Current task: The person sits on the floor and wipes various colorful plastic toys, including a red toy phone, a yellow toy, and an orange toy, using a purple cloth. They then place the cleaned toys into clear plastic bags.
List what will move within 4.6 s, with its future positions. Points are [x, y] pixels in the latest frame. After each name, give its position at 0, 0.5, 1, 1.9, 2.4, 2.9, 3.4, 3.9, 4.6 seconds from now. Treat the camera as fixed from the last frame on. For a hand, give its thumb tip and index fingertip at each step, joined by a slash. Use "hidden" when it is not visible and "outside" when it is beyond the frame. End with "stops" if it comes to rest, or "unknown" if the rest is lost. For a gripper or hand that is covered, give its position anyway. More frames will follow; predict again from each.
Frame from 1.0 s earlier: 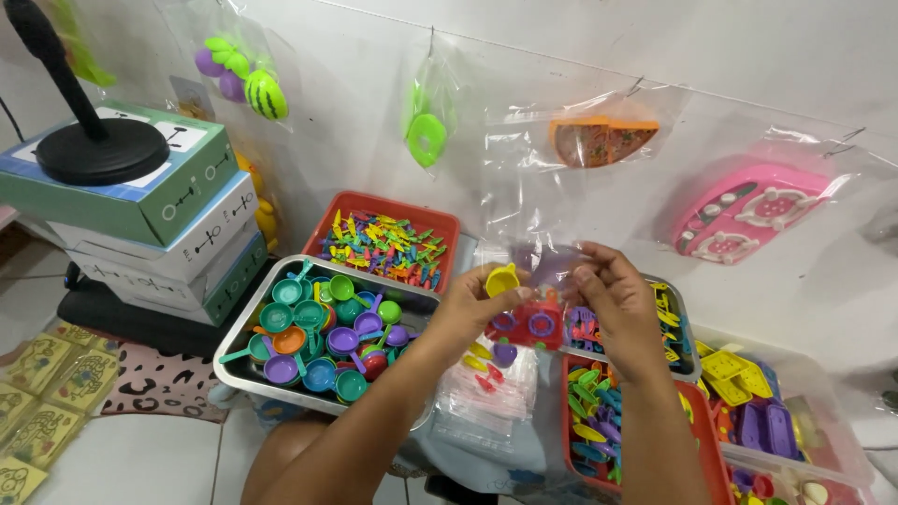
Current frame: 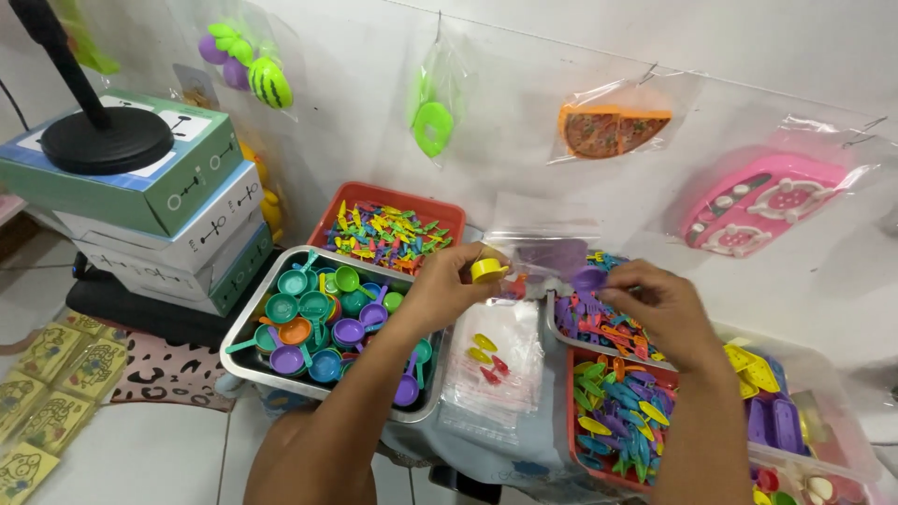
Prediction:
clear plastic bag with toy kitchen set: [537, 257] [557, 265] [543, 259] [544, 262] [553, 260] [546, 261] [554, 259] stops
yellow toy cup: [487, 269] [509, 303] [512, 305] [512, 305] [512, 305] [512, 305] [517, 294] [507, 284] [505, 280]
purple toy cup: [589, 281] [596, 253] [581, 247] [605, 257] [568, 267] [537, 309] [546, 309] [540, 292] [535, 291]
left hand: [501, 292]/[502, 265] [517, 325]/[523, 305] [536, 259]/[542, 248] [551, 275]/[553, 259] [549, 268]/[555, 255] [551, 281]/[549, 247] [537, 324]/[545, 295] [529, 318]/[531, 281] [527, 311]/[527, 283]
right hand: [602, 298]/[602, 290] [601, 275]/[597, 268] [593, 259]/[596, 249] [637, 270]/[634, 253] [570, 273]/[610, 220] [567, 265]/[566, 253] [564, 294]/[562, 283] [560, 274]/[570, 248] [567, 275]/[577, 270]

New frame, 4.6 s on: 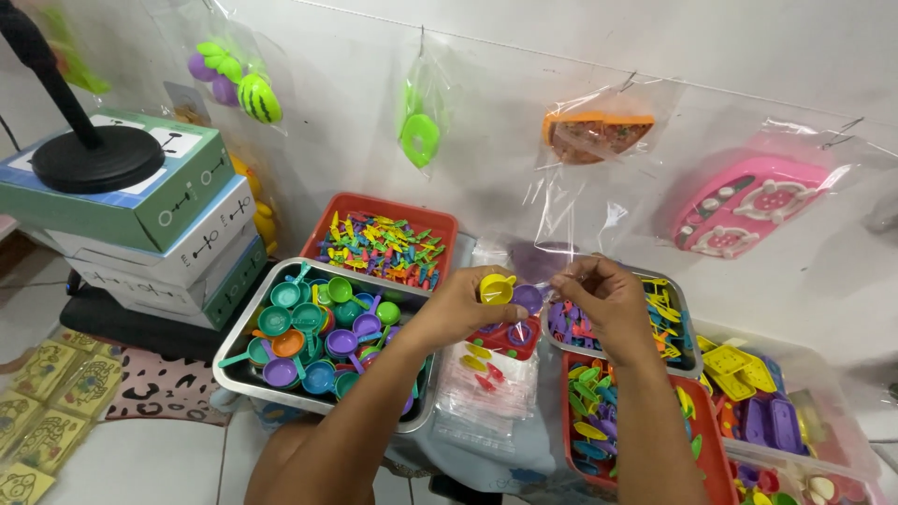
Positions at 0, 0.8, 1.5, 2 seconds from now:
purple toy cup: [526, 299] [526, 288] [526, 282] [530, 280]
left hand: [518, 319]/[517, 291] [520, 307]/[513, 277] [518, 300]/[510, 289] [523, 309]/[514, 290]

